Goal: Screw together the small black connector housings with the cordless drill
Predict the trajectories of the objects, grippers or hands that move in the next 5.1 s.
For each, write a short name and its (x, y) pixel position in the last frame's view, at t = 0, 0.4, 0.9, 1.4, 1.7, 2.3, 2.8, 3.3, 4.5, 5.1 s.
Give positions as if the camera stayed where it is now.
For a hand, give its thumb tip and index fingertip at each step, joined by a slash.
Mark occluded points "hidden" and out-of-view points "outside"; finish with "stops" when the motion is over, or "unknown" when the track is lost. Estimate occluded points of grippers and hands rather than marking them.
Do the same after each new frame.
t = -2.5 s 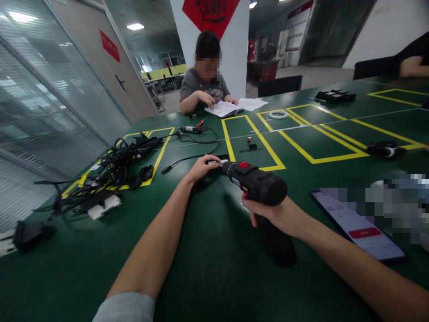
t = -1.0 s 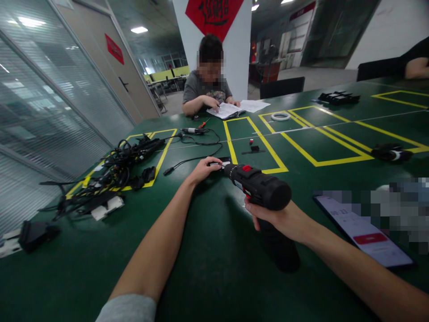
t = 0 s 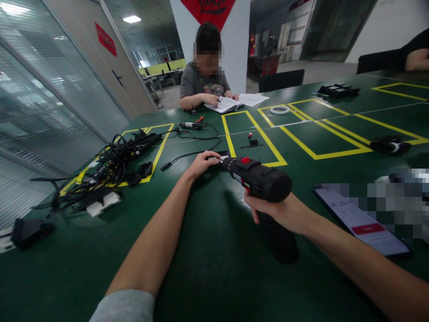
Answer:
right hand: (244, 202)/(247, 202) (243, 202)/(245, 197) (243, 202)/(245, 197) (243, 201)/(245, 199) (242, 202)/(245, 197) (241, 202)/(242, 192) (241, 203)/(241, 202) (241, 200)/(240, 190) (244, 201)/(247, 202) (243, 200)/(247, 201)

